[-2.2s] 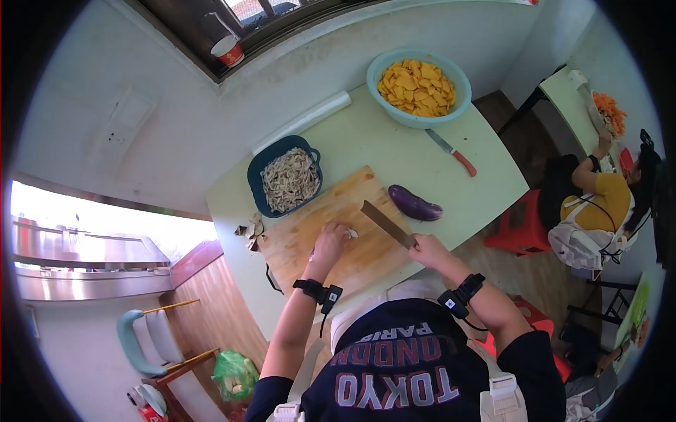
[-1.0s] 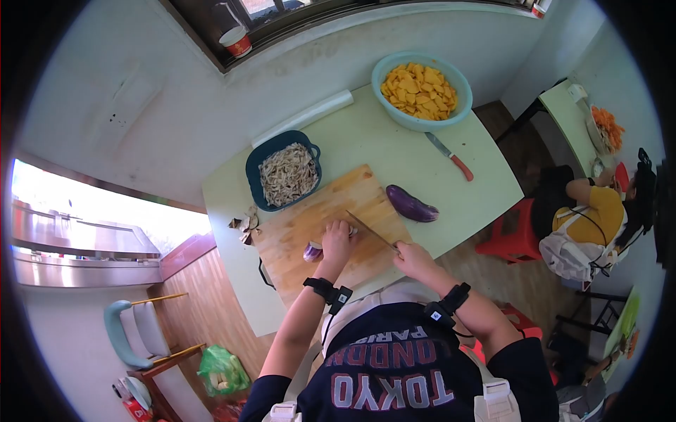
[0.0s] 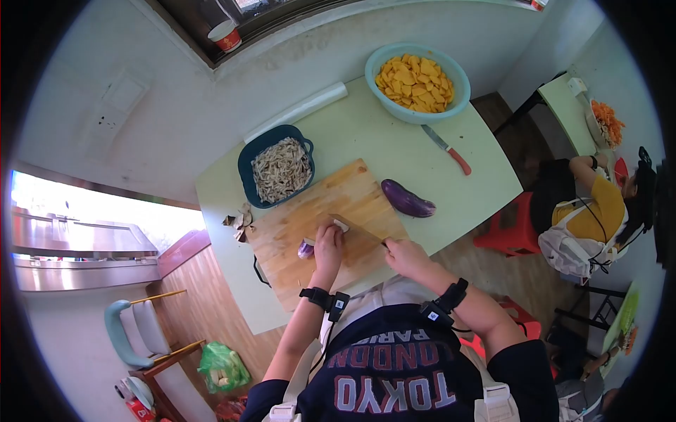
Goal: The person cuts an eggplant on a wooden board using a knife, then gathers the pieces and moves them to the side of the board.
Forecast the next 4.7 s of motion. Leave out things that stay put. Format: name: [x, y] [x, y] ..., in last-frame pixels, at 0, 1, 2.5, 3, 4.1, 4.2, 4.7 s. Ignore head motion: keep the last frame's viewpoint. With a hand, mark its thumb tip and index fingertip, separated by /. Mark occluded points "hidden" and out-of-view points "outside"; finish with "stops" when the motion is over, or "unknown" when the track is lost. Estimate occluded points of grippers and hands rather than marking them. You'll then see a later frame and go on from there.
kitchen cleaver: [361, 230] [349, 223] [356, 238] [334, 226] [343, 220] [348, 225] [338, 227]
right hand: [388, 254]/[391, 249] [370, 243]/[372, 236] [385, 260]/[388, 256] [361, 250]/[365, 245] [368, 242]/[373, 241] [375, 247]/[379, 246] [361, 249]/[365, 246]

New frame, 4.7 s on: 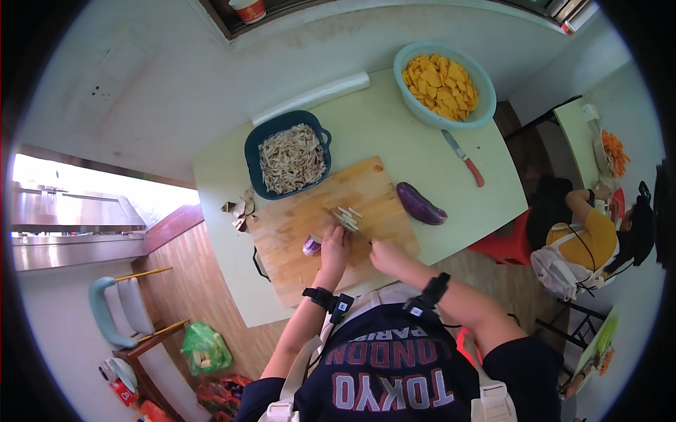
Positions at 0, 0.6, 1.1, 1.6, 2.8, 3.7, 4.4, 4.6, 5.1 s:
kitchen cleaver: [350, 227] [365, 237] [360, 235] [361, 224] [367, 239] [354, 230] [371, 237] [380, 228] [386, 229]
left hand: [347, 231]/[345, 229] [347, 233]/[345, 231] [347, 232]/[345, 230] [345, 234]/[343, 232] [347, 234]/[345, 232] [345, 232]/[343, 229] [318, 235]/[317, 232] [313, 248]/[309, 243] [319, 239]/[317, 227]
right hand: [372, 253]/[375, 249] [388, 261]/[393, 261] [382, 260]/[385, 258] [383, 251]/[387, 251] [391, 263]/[395, 263] [375, 254]/[379, 253] [389, 259]/[393, 258] [399, 257]/[402, 254] [403, 255]/[405, 253]

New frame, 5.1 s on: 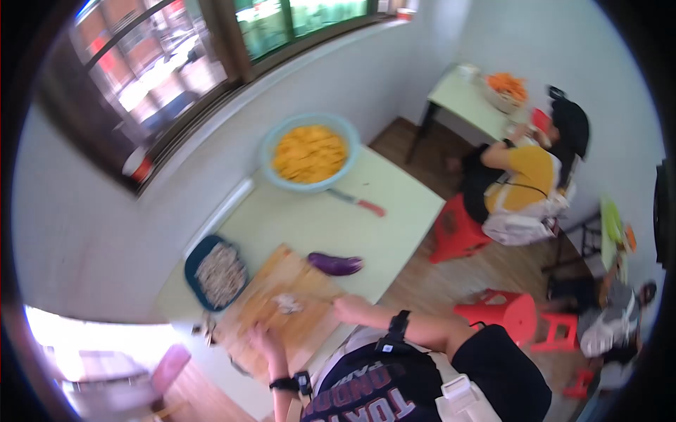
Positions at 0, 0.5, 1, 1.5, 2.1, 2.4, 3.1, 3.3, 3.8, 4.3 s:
kitchen cleaver: [312, 298] [305, 311] [301, 314] [300, 313] [285, 306] [293, 312] [296, 310] [294, 311] [284, 309] [298, 318]
left hand: [269, 328]/[262, 320] [285, 318]/[282, 319] [284, 315]/[282, 315] [283, 316]/[280, 314] [283, 317]/[281, 315] [283, 315]/[281, 315] [283, 315]/[280, 314] [283, 315]/[280, 313] [283, 315]/[281, 314] [261, 327]/[256, 324]
right hand: [337, 310]/[339, 308] [333, 320]/[337, 317] [324, 322]/[330, 320] [325, 322]/[329, 319] [312, 316]/[318, 314] [322, 322]/[326, 320] [322, 320]/[328, 319] [321, 320]/[327, 319] [311, 319]/[316, 317] [326, 324]/[332, 322]

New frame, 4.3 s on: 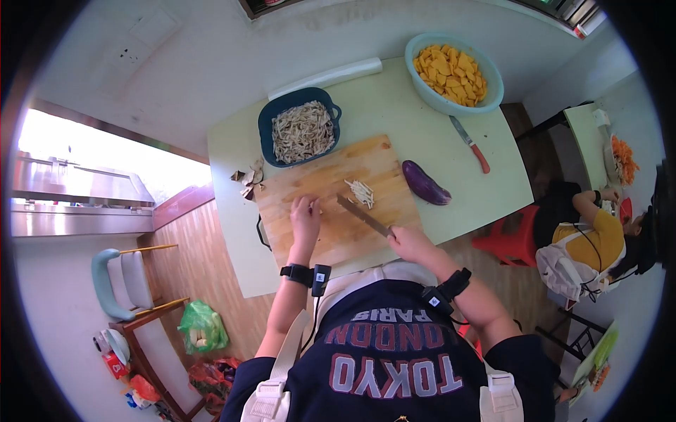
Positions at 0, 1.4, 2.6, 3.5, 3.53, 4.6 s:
kitchen cleaver: [364, 215] [348, 217] [345, 217] [339, 215] [340, 213] [364, 206]
purple eggplant end piece: [312, 207] [332, 215] [337, 204] [337, 204] [337, 203] [340, 199]
left hand: [318, 203]/[315, 198] [331, 214]/[333, 201] stops
right hand: [390, 237]/[394, 238] [379, 243]/[381, 238] [375, 246]/[378, 242] [368, 241]/[371, 235] [367, 241]/[370, 235] [389, 229]/[392, 229]

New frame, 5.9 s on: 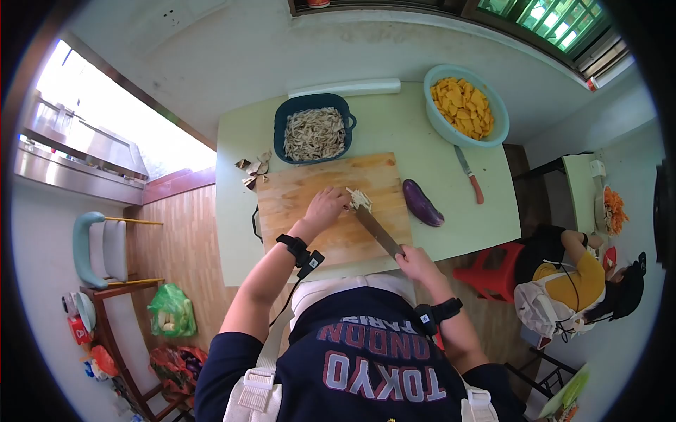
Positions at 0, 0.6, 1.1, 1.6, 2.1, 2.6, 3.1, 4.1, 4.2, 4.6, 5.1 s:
kitchen cleaver: [378, 230] [372, 219] [365, 218] [353, 210] [346, 208] [349, 211] [350, 204] [348, 213] [350, 214] [348, 200] [342, 207]
right hand: [398, 255]/[400, 255] [392, 244]/[395, 245] [385, 243]/[388, 244] [372, 238]/[376, 237] [366, 239]/[369, 236] [371, 242]/[374, 238] [368, 233]/[371, 230] [373, 244]/[374, 240] [373, 245]/[374, 241] [365, 228]/[367, 224] [365, 236]/[367, 232]

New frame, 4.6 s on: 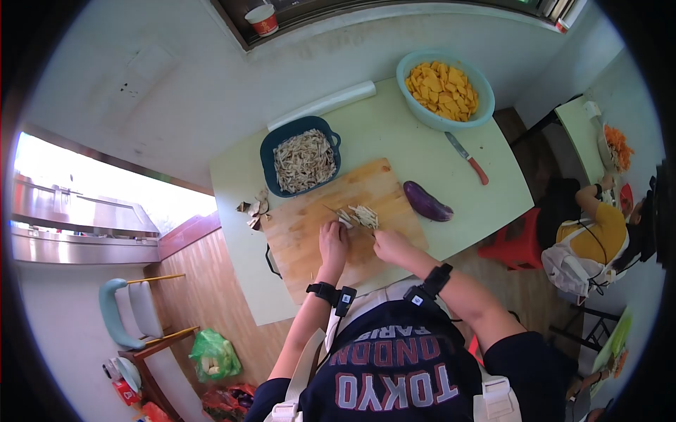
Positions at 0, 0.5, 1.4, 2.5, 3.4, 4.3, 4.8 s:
kitchen cleaver: [352, 219] [348, 228] [356, 233] [358, 221] [360, 224] [361, 234] [360, 233]
right hand: [376, 243]/[377, 238] [377, 250]/[379, 246] [386, 256]/[386, 250] [384, 243]/[386, 243] [386, 245]/[389, 245] [389, 253]/[390, 249] [390, 254]/[391, 250]

